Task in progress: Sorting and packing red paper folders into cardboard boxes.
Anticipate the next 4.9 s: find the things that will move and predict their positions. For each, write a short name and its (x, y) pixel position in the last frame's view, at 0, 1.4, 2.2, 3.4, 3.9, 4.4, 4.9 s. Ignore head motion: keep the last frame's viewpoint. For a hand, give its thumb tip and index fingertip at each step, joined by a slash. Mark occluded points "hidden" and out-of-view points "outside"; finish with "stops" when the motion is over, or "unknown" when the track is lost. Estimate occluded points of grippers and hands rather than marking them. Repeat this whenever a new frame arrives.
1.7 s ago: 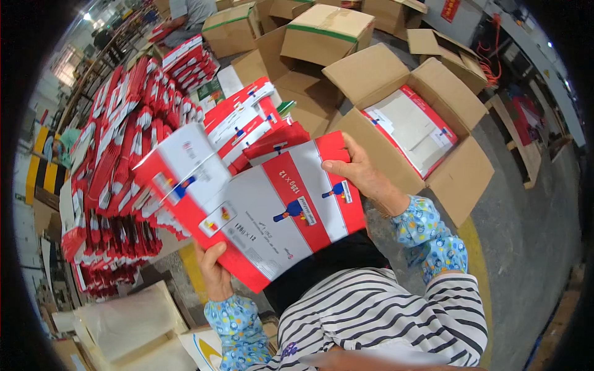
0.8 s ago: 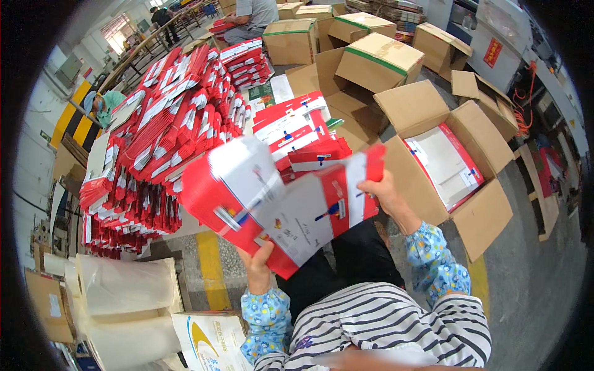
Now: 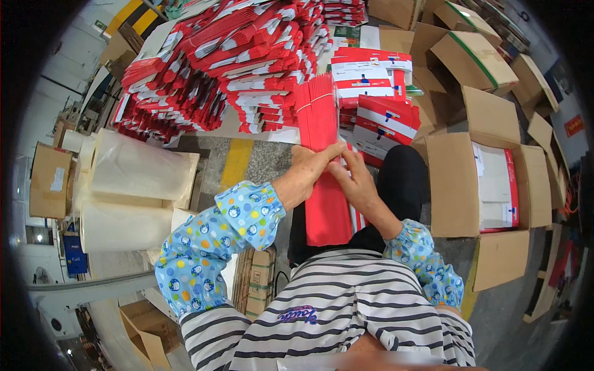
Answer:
banded stack of red and white paper folders: (325, 165) (362, 167) (368, 167) (360, 156) (362, 151) (366, 153) (369, 153)
left hand: (339, 145)/(328, 150) (357, 147)/(343, 151) (370, 98)/(352, 98) (361, 163)/(335, 126) (379, 175)/(353, 125) stops
right hand: (326, 171)/(338, 145) (378, 180)/(375, 161) (380, 123)/(390, 117) (381, 174)/(377, 158) (375, 179)/(380, 155) (395, 186)/(398, 168) (389, 191)/(392, 179)

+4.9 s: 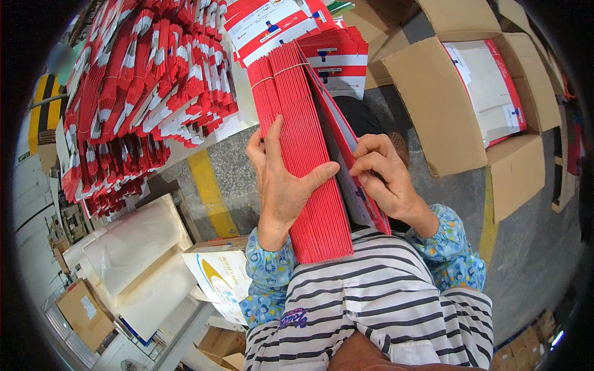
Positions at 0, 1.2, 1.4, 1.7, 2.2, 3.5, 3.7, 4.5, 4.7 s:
left hand: (338, 172)/(277, 119) (335, 169)/(280, 118) (335, 169)/(279, 119) (337, 169)/(280, 119) (336, 169)/(278, 119) (333, 162)/(291, 114) stops
right hand: (357, 185)/(355, 169) (344, 197)/(352, 176) (369, 180)/(364, 169) (337, 206)/(346, 177) (364, 186)/(357, 176) (357, 188)/(352, 178) (351, 192)/(347, 177) (364, 186)/(356, 173) (347, 195)/(345, 178)

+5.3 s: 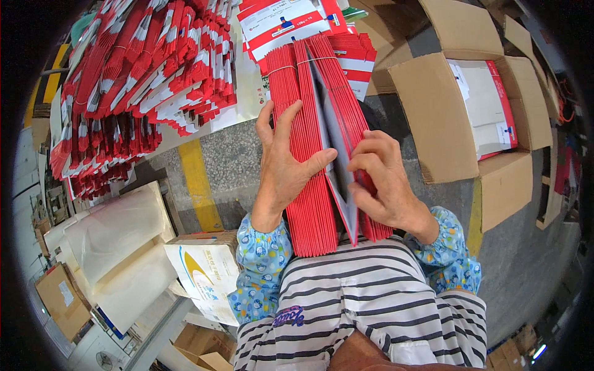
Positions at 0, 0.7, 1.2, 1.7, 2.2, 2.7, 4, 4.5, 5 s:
left hand: (334, 157)/(298, 104) (336, 157)/(300, 105) (333, 154)/(302, 105) (337, 155)/(305, 104) (332, 154)/(306, 105) (327, 155)/(303, 107) (321, 153)/(297, 107) (321, 154)/(296, 108) (333, 152)/(307, 105)
right hand: (352, 188)/(351, 171) (339, 200)/(347, 172) (351, 194)/(361, 186) (346, 189)/(353, 178) (339, 201)/(353, 181) (344, 196)/(352, 180) (349, 194)/(346, 174) (348, 192)/(362, 183) (348, 186)/(357, 171)

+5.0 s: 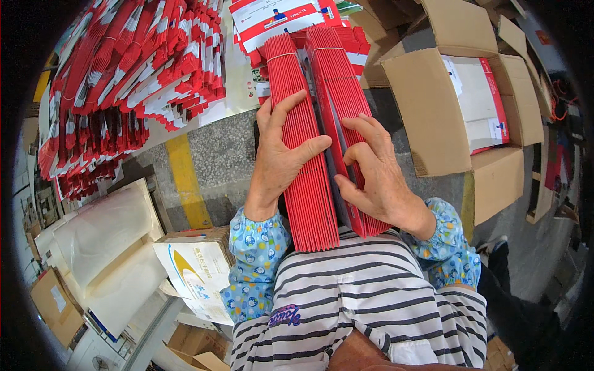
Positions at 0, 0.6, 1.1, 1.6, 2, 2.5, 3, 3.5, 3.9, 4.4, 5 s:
banded stack of red and white paper folders: (325, 137) (326, 138) (324, 138) (325, 139) (326, 139) (324, 140) (317, 135) (311, 129) (329, 131) (326, 132) (324, 135)
left hand: (329, 144)/(302, 96) (325, 142)/(305, 96) (311, 143)/(292, 100) (321, 141)/(301, 98) (322, 141)/(304, 98) (307, 142)/(293, 101) (292, 131)/(279, 97) (288, 123)/(282, 89) (307, 131)/(295, 94) (319, 136)/(304, 99) (310, 137)/(299, 102)
right hand: (344, 179)/(353, 163) (335, 185)/(346, 171) (356, 178)/(354, 168) (345, 182)/(342, 170) (332, 192)/(344, 170) (337, 186)/(339, 172) (304, 182)/(310, 159) (302, 173)/(306, 153) (331, 177)/(336, 157) (333, 186)/(342, 172) (345, 183)/(347, 167)

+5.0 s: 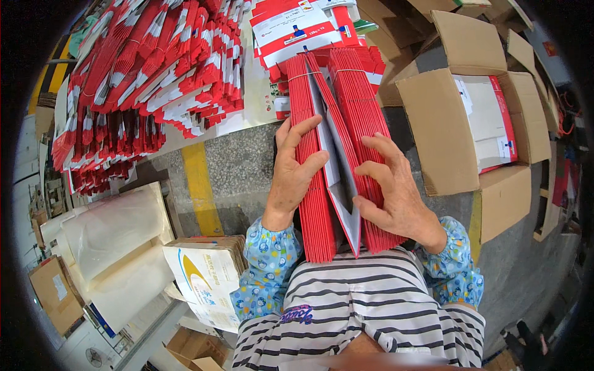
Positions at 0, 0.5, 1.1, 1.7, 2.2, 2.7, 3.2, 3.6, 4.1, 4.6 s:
left hand: (327, 154)/(317, 120) (334, 149)/(318, 113) (332, 149)/(313, 111) (332, 152)/(315, 114) (337, 151)/(317, 113) (337, 149)/(319, 112) (326, 150)/(310, 115) (331, 148)/(315, 114) (322, 154)/(307, 113) (317, 148)/(302, 113)
right hand: (358, 200)/(360, 185) (348, 202)/(349, 183) (345, 210)/(359, 192) (346, 202)/(365, 188) (350, 195)/(357, 181) (341, 203)/(355, 187) (358, 194)/(356, 184) (345, 198)/(351, 182) (356, 198)/(355, 184) (328, 190)/(328, 178)

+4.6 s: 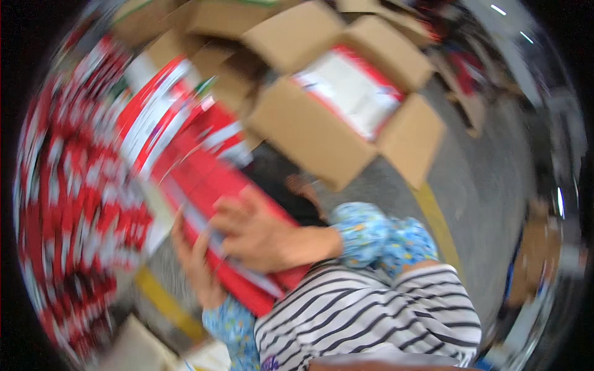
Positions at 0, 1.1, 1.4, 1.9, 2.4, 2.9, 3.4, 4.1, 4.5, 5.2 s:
left hand: (206, 233)/(183, 210) (179, 232)/(154, 209) (214, 218)/(193, 199) (215, 223)/(193, 201) (214, 230)/(192, 206) (216, 223)/(195, 201) (216, 223)/(196, 202) (214, 226)/(184, 203) (219, 221)/(187, 200) (214, 221)/(189, 201)
right hand: (239, 257)/(231, 249) (223, 266)/(219, 248) (243, 259)/(241, 241) (250, 254)/(248, 244) (261, 247)/(251, 241) (253, 254)/(250, 240) (256, 252)/(243, 242) stops

